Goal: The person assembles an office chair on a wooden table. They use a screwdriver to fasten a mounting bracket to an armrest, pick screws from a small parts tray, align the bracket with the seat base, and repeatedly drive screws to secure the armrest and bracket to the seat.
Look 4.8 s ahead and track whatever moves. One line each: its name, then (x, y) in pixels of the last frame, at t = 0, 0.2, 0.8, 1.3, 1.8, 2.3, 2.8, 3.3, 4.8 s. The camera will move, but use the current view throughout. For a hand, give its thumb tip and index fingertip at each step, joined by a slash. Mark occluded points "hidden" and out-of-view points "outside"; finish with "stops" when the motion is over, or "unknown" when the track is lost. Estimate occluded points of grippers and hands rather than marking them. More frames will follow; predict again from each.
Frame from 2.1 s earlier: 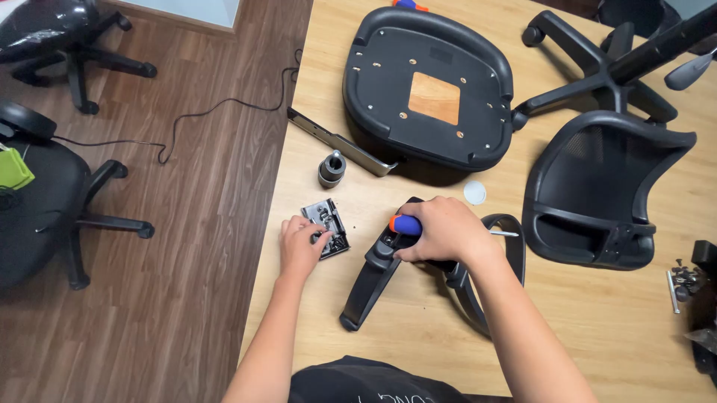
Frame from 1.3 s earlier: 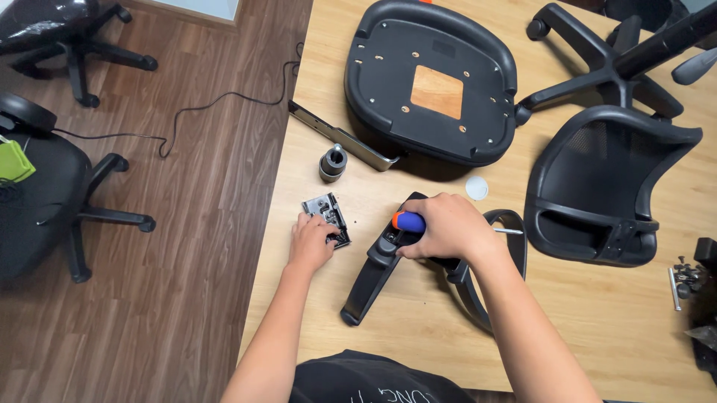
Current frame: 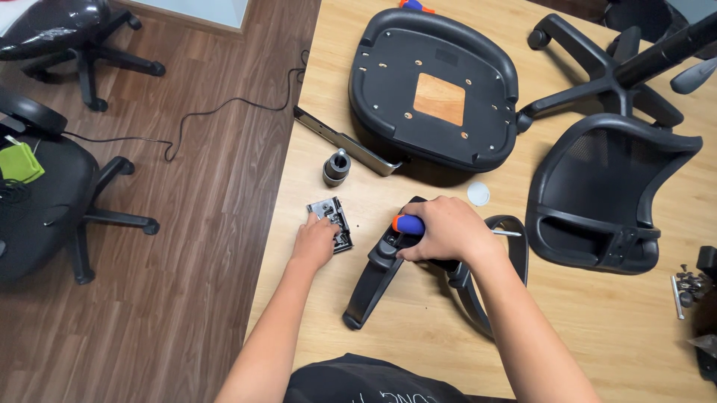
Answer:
blue and orange screwdriver: (409, 225) (409, 225) (411, 227) (429, 239) (448, 250) (472, 250) (481, 273) (480, 258) (462, 218)
black loop armrest with metal bracket: (379, 271) (379, 271) (382, 273) (401, 285) (412, 290) (423, 296) (432, 306) (434, 307) (429, 290)
small dark screw: hidden hidden hidden (383, 232) (415, 248) (420, 258) (428, 271) (427, 271) hidden
left hand: (333, 243)/(336, 235) (334, 247)/(338, 238) (343, 239)/(343, 233) (385, 237)/(389, 224) (416, 257)/(417, 244) (420, 265)/(422, 253) (426, 276)/(431, 269) (429, 279)/(436, 265) (444, 275)/(450, 260)
right hand: (401, 260)/(405, 221) (401, 259)/(405, 222) (404, 262)/(407, 224) (429, 287)/(420, 237) (448, 300)/(449, 246) (467, 284)/(455, 259) (475, 309)/(467, 263) (471, 292)/(455, 255) (457, 246)/(447, 219)

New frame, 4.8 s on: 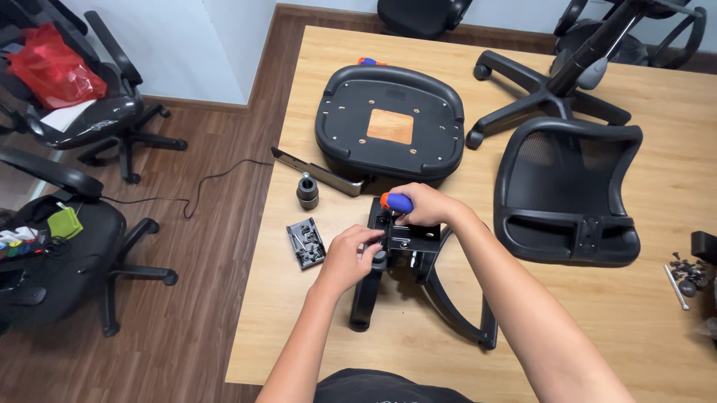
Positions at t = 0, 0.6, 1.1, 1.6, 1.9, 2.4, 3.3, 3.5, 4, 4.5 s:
blue and orange screwdriver: (399, 203) (397, 204) (434, 175) (396, 199) (392, 202) (384, 199) (395, 203) (398, 198) (393, 199) (379, 206)
left hand: (379, 246)/(383, 233) (380, 247)/(379, 231) (375, 243)/(375, 233) (379, 247)/(376, 236) (377, 245)/(375, 235) (377, 245)/(375, 232) (379, 246)/(380, 234) (382, 246)/(382, 235) (381, 245)/(380, 232) (385, 252)/(372, 222)
right hand: (398, 227)/(388, 205) (388, 222)/(388, 206) (418, 162)/(425, 162) (379, 185)/(387, 195) (374, 189)/(383, 198) (397, 178)/(374, 182) (393, 191)/(386, 194) (392, 163)/(394, 185) (380, 175)/(390, 190) (380, 207)/(373, 186)

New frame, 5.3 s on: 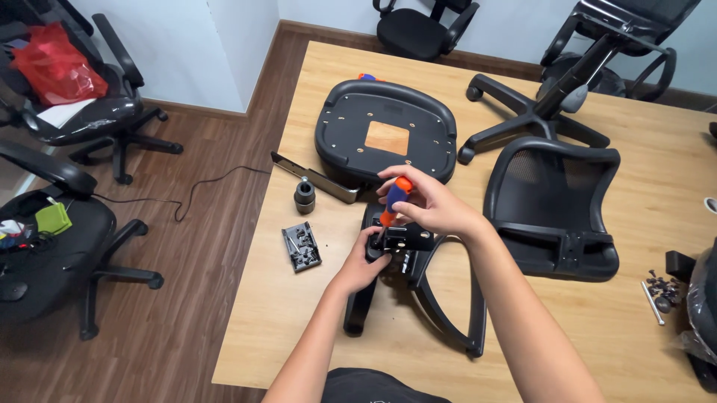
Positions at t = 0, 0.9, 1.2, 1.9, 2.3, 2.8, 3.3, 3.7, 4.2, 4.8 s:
right hand: (394, 208)/(381, 177) (393, 193)/(391, 185) (381, 196)/(410, 189) (390, 197)/(420, 194) (390, 213)/(394, 196) (390, 207)/(402, 189) (403, 205)/(387, 183) (395, 207)/(390, 183) (398, 208)/(391, 179) (397, 206)/(404, 184)

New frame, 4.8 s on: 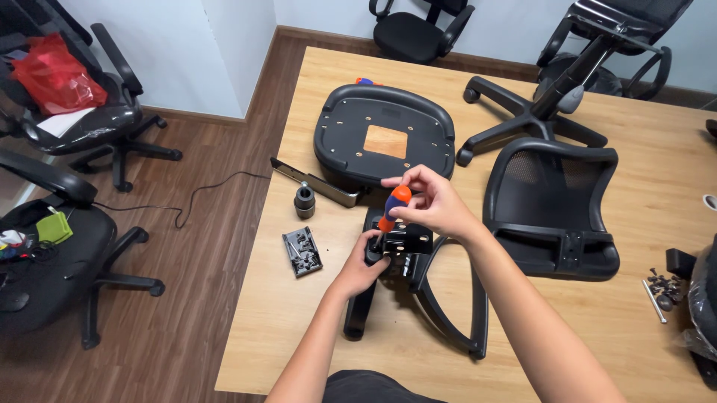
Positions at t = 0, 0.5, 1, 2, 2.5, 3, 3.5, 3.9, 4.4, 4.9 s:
right hand: (396, 211)/(402, 188) (398, 213)/(390, 184) (398, 212)/(400, 191) (407, 207)/(390, 182) (396, 207)/(391, 190) (395, 217)/(404, 194) (411, 213)/(396, 191) (399, 215)/(397, 185) (396, 219)/(391, 194) (393, 216)/(403, 190)

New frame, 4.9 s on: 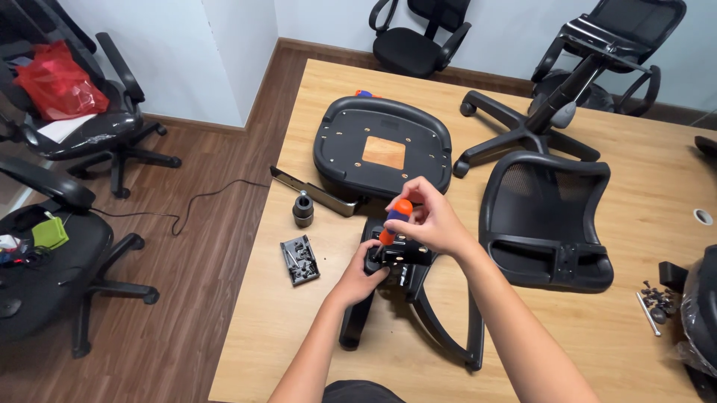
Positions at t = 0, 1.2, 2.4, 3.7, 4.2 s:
right hand: (391, 224)/(401, 199) (390, 225)/(405, 205) (396, 223)/(387, 201) (388, 226)/(388, 205) (384, 225)/(378, 204)

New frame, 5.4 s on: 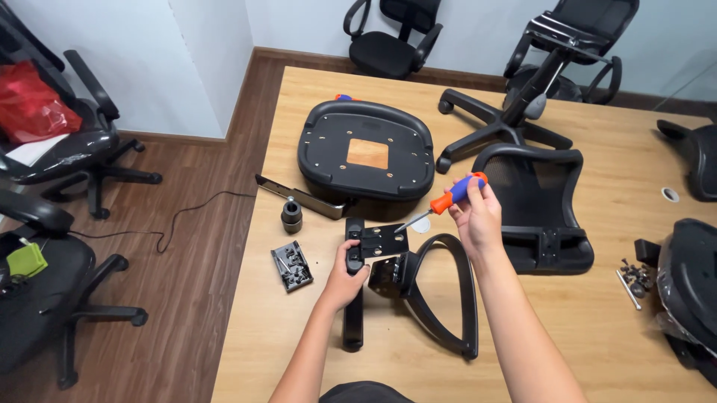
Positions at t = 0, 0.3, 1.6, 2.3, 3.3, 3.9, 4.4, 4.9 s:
blue and orange screwdriver: (453, 195) (469, 214) (478, 282) (474, 283) (484, 273) stops
black loop armrest with metal bracket: (354, 282) (354, 281) (372, 276) (371, 275) (360, 270) (354, 272) (390, 258) (435, 263)
black loop armrest with metal bracket: (437, 292) (437, 292) (437, 292) (437, 292) (444, 288) (439, 284) (491, 267) (542, 317)
left hand: (368, 268)/(358, 243) (369, 270)/(359, 244) (378, 264)/(361, 232) (379, 265)/(362, 231) (347, 237)/(339, 220) (348, 244)/(337, 226) (394, 233)/(380, 213) (440, 240)/(428, 219)
right hand: (478, 178)/(468, 174) (486, 196)/(477, 192) (473, 281)/(471, 273) (471, 288)/(468, 275) (406, 244)/(425, 241) (397, 264)/(416, 245) (443, 258)/(460, 236) (493, 296)/(510, 277)

